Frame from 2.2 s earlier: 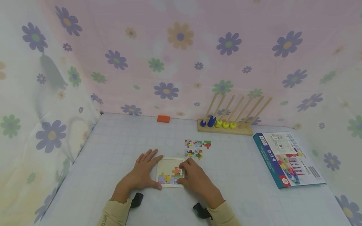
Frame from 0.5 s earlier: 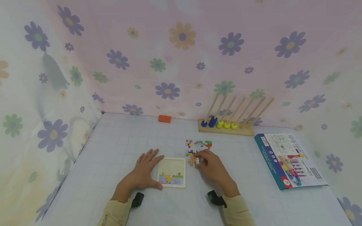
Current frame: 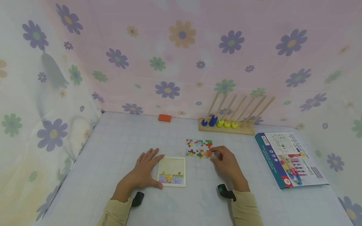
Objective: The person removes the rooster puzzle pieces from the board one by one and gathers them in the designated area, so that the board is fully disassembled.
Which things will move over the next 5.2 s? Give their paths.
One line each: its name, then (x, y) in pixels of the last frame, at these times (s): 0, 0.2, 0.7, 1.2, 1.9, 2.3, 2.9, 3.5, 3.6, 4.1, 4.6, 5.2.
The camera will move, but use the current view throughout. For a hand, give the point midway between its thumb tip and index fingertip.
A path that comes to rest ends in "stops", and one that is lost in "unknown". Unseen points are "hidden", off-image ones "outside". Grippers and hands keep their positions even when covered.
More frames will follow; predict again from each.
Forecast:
purple and yellow corner puzzle piece: (163, 178) (163, 178) (163, 178) (163, 178) (163, 178) (159, 178) (159, 178) (159, 178) (159, 178) (166, 170) (190, 161) (190, 162)
right hand: (214, 155) (215, 155) (215, 155) (216, 154) (188, 161) (164, 177) (162, 180) (162, 179) (162, 178) (169, 171) (193, 163) (193, 165)

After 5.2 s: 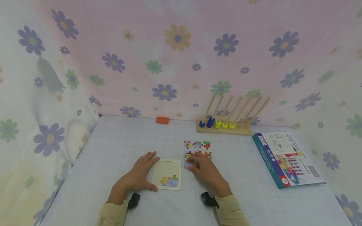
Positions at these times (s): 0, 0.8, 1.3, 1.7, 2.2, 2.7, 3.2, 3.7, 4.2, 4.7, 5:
yellow and lavender edge puzzle piece: (165, 182) (165, 182) (165, 182) (165, 182) (164, 181) (164, 182) (165, 182) (165, 182) (163, 182) (186, 167) (197, 164)
right hand: (191, 166) (191, 167) (189, 166) (173, 176) (166, 184) (166, 184) (165, 185) (166, 184) (166, 184) (189, 170) (200, 167)

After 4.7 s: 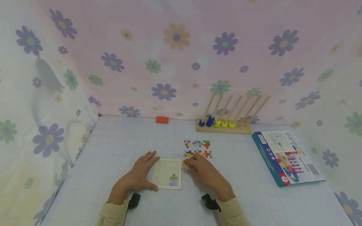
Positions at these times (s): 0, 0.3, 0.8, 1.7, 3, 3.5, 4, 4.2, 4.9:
yellow and lavender edge puzzle piece: (186, 166) (197, 163) stops
right hand: (189, 169) (200, 166) (201, 165) (200, 165) (174, 182) stops

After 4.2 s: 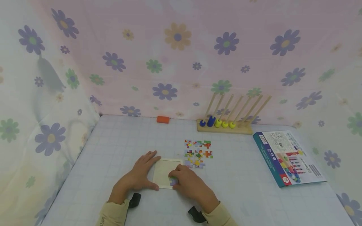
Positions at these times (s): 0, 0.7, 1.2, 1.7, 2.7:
lavender and green corner puzzle piece: (173, 181) (175, 182) (189, 170) (209, 163) hidden
right hand: (174, 184) (176, 184) (190, 172) (212, 164) unknown

